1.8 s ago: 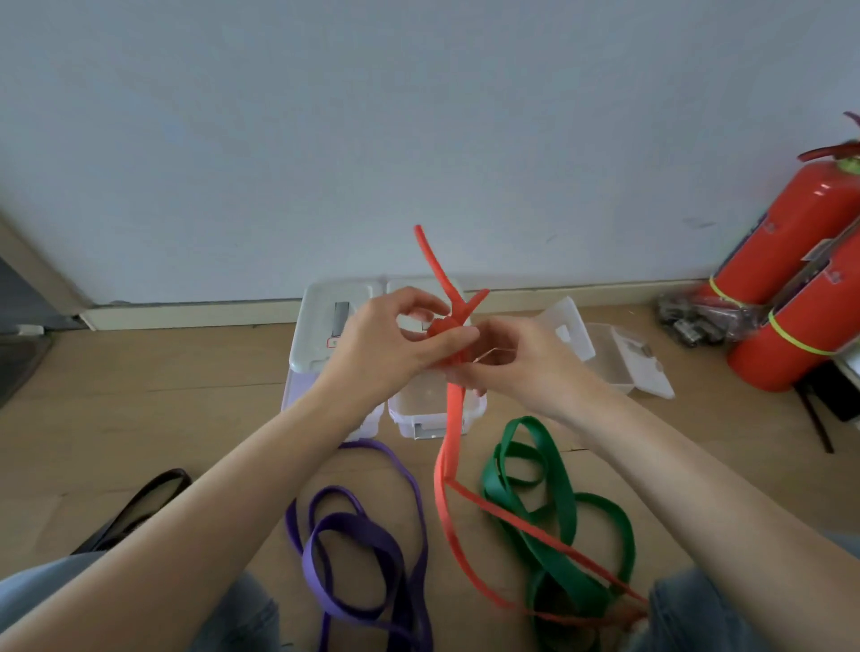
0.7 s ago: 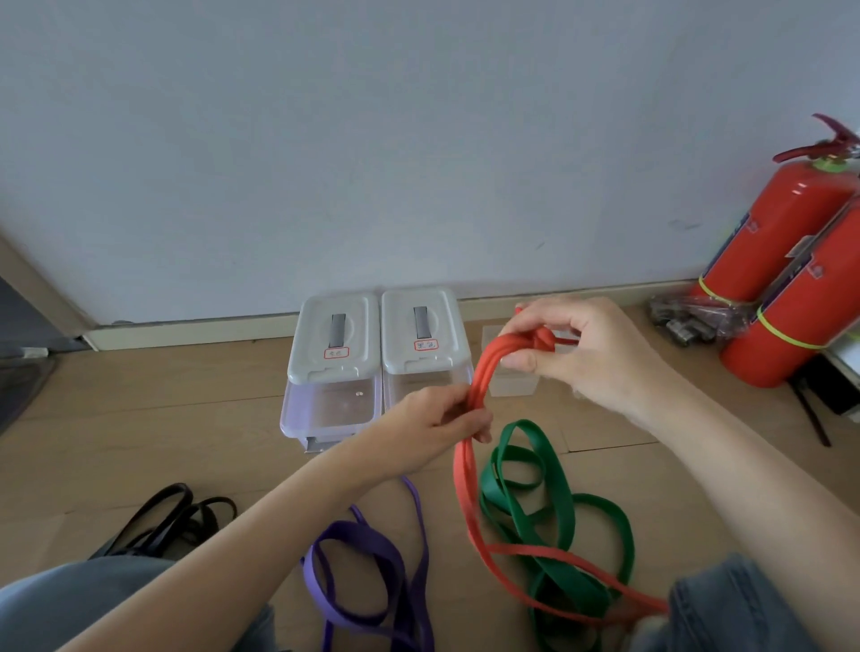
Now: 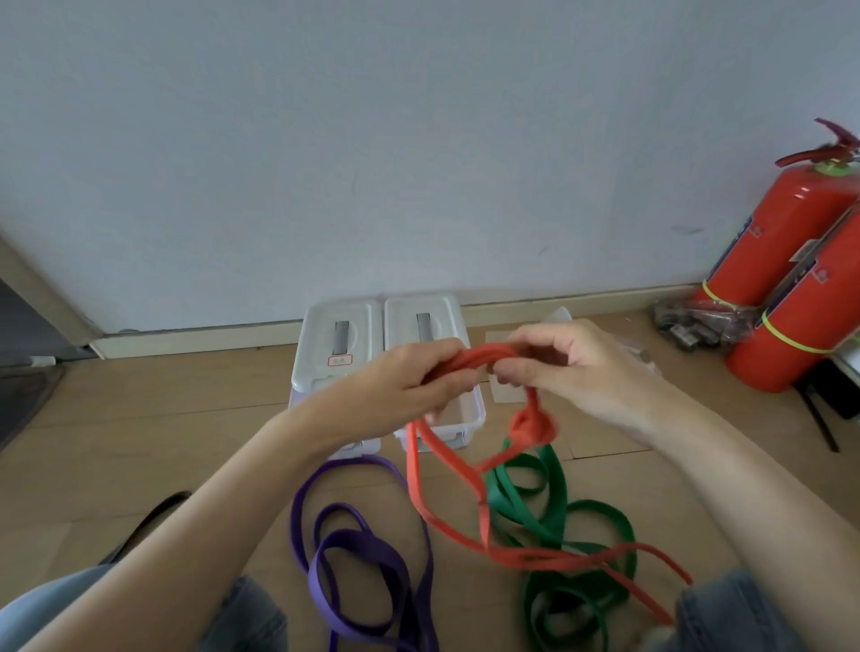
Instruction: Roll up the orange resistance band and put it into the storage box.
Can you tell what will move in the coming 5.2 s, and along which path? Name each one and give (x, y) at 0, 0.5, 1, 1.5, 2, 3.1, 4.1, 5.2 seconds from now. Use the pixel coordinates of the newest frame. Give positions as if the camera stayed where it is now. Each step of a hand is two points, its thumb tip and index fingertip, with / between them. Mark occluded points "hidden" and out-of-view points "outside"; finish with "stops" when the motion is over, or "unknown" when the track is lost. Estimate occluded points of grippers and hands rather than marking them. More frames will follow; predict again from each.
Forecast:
orange resistance band: (470, 470) (510, 444) (481, 375) (473, 470) (479, 393) (474, 347) (479, 350) (471, 519)
left hand: (479, 372)/(470, 388) (451, 313)/(472, 335) (484, 402)/(484, 415) (480, 377)/(481, 400) (426, 231)/(449, 261) (486, 360)/(475, 374) (464, 385)/(458, 394) (430, 392)/(417, 408)
right hand: (488, 365)/(476, 360) (511, 366)/(492, 347) (522, 322)/(512, 309) (472, 400)/(467, 381) (555, 319)/(523, 310) (474, 380)/(464, 371) (546, 301)/(536, 302) (546, 336)/(540, 353)

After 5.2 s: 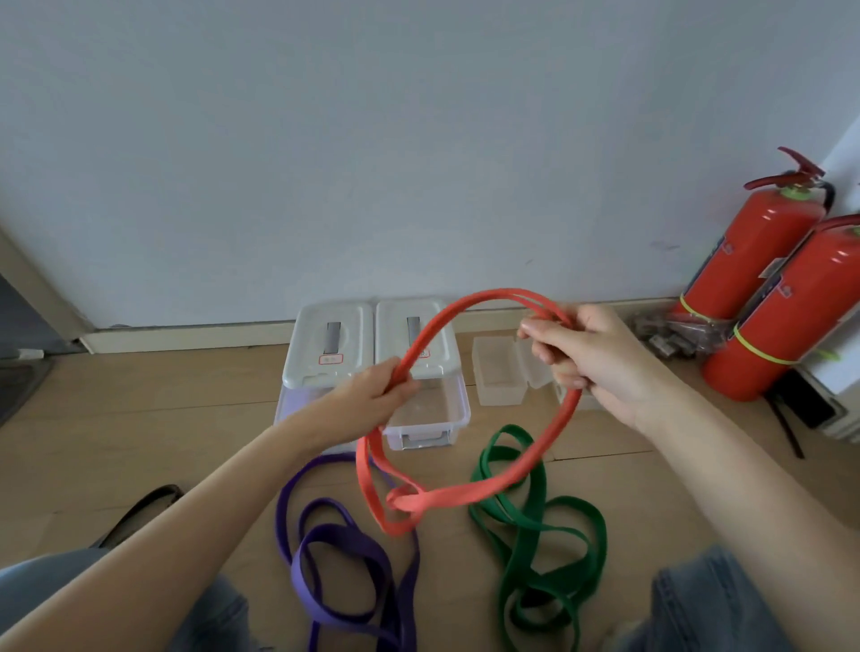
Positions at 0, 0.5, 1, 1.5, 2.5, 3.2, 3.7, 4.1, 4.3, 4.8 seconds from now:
orange resistance band: (450, 495) (448, 564) (467, 480) (468, 528) (451, 480) (453, 448) (480, 471) (485, 465) (478, 458) (545, 467)
left hand: (416, 380)/(404, 394) (418, 428)/(409, 450) (416, 457)/(404, 478) (411, 432)/(401, 454) (466, 398)/(436, 414) (467, 385)/(459, 401) (469, 389)/(458, 414) (451, 341)/(440, 382) (456, 355)/(458, 392) (457, 371)/(456, 378)
right hand: (523, 327)/(517, 343) (502, 472)/(507, 475) (439, 600)/(430, 577) (517, 535)/(504, 538) (440, 433)/(440, 388) (455, 394)/(444, 386) (461, 397)/(448, 362) (468, 409)/(488, 369) (463, 384)/(465, 359) (461, 381)/(467, 369)

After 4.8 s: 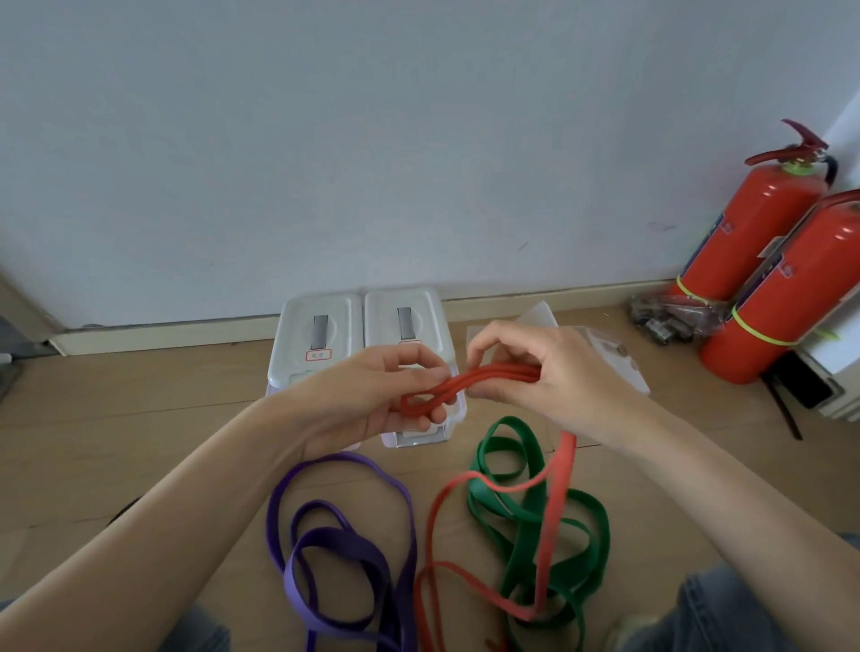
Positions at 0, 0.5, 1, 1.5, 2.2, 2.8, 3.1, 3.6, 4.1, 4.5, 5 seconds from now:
orange resistance band: (556, 481) (540, 467) (524, 466) (506, 474) (506, 424) (441, 360) (435, 360) (436, 351) (426, 334) (433, 365) (429, 333)
left hand: (454, 375)/(453, 383) (464, 386)/(474, 385) (441, 410)/(462, 411) (443, 432)/(462, 429) (440, 355)/(451, 346) (441, 376)/(440, 359) (448, 382)/(445, 365) (440, 370)/(444, 352) (422, 326)/(428, 322) (437, 377)/(442, 357) (430, 346)/(429, 333)
right hand: (459, 388)/(465, 373) (455, 361)/(459, 350) (443, 404)/(441, 365) (444, 419)/(441, 386) (454, 366)/(466, 347) (439, 365)/(440, 345) (437, 359)/(429, 331) (444, 356)/(439, 338) (442, 361)/(454, 337) (445, 351)/(430, 334) (445, 347)/(462, 326)

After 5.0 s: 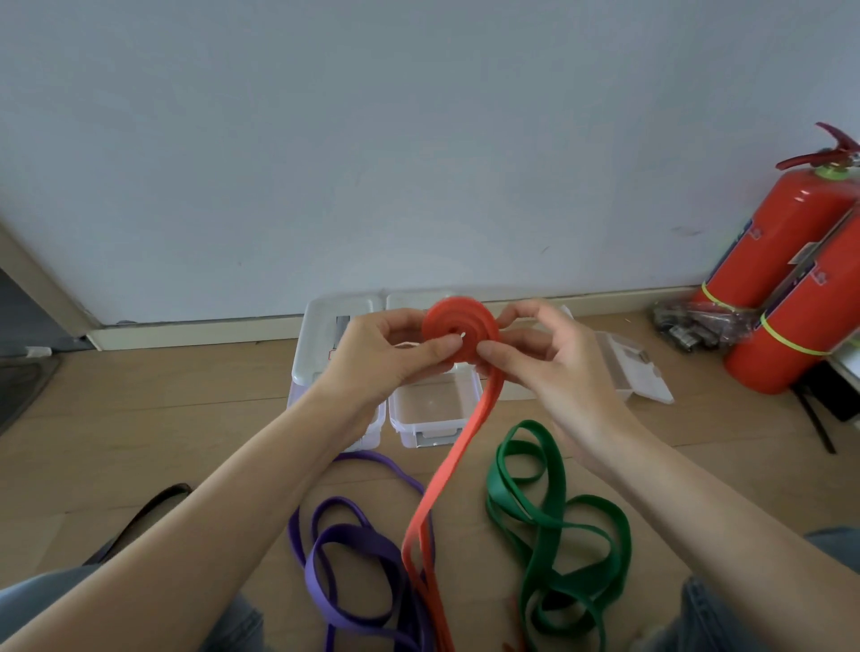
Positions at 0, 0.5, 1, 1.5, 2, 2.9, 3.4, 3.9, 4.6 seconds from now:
orange resistance band: (460, 331) (463, 386) (466, 351) (449, 334) (461, 362) (426, 312) (463, 359) (440, 302) (437, 305)
left hand: (460, 344)/(459, 331) (462, 375)/(471, 366) (450, 359)/(452, 344) (447, 335)/(458, 324) (456, 360)/(460, 341) (418, 307)/(424, 294) (462, 377)/(465, 348) (439, 319)/(444, 308) (428, 314)/(432, 304)
right hand: (475, 345)/(493, 325) (462, 364)/(473, 339) (484, 350)/(481, 320) (479, 338)/(485, 324) (479, 348)/(473, 314) (481, 351)/(478, 332) (490, 328)/(478, 302) (475, 341)/(486, 321) (492, 330)/(496, 310)

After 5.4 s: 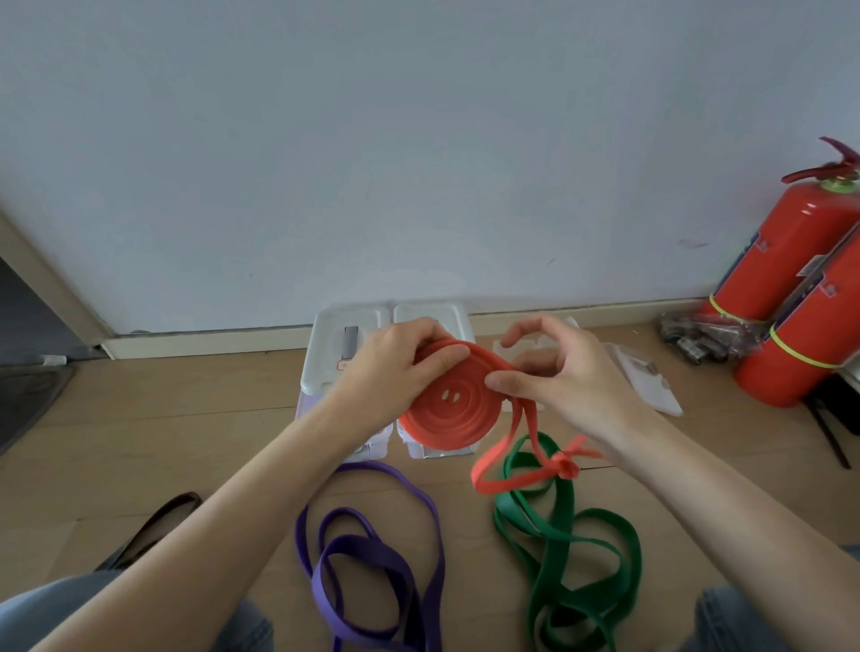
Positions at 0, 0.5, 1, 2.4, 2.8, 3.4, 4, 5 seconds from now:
orange resistance band: (451, 395) (438, 379) (444, 366) (432, 365) (431, 361) (442, 392) (455, 421) (565, 401)
left hand: (463, 343)/(459, 354) (454, 328)/(455, 344) (430, 315)/(448, 324) (435, 306)/(448, 315) (416, 308)/(428, 317) (451, 333)/(456, 326) (433, 366)/(437, 369) (530, 383)/(529, 372)
right hand: (481, 377)/(500, 345) (481, 375)/(476, 347) (470, 376)/(482, 336) (493, 364)/(495, 346) (470, 367)/(483, 349) (489, 372)/(482, 357) (496, 403)/(491, 399) (567, 387)/(574, 378)

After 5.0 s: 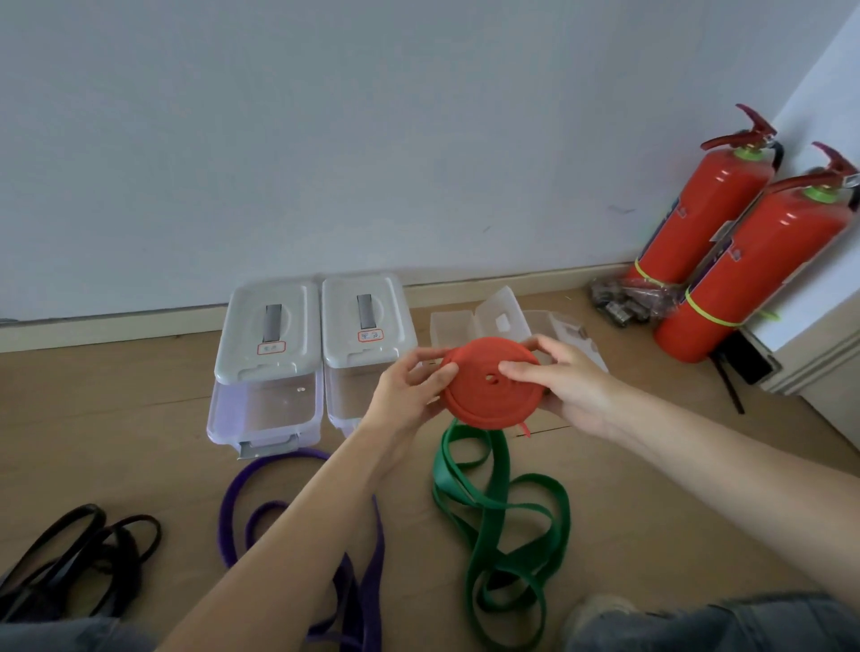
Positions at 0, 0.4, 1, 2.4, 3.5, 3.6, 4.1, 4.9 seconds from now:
orange resistance band: (492, 383) (488, 383) (471, 419) (474, 332) (488, 337) (485, 346) (469, 376) (469, 385)
small clear hinged-lid box: (477, 324) (477, 324) (477, 324) (477, 324) (471, 347) (473, 346) (475, 348) (471, 354)
left hand: (456, 366)/(456, 354) (445, 348)/(448, 340) (455, 392)/(457, 376) (450, 305)/(443, 301) (486, 392)/(485, 385) (484, 386)/(488, 375) (453, 386)/(458, 391) (464, 395)/(463, 397)
right hand: (494, 368)/(502, 357) (494, 372)/(500, 359) (530, 362)/(525, 367) (495, 324)/(491, 308) (499, 334)/(499, 327) (493, 340)/(499, 328) (471, 363)/(476, 358) (474, 368)/(480, 376)

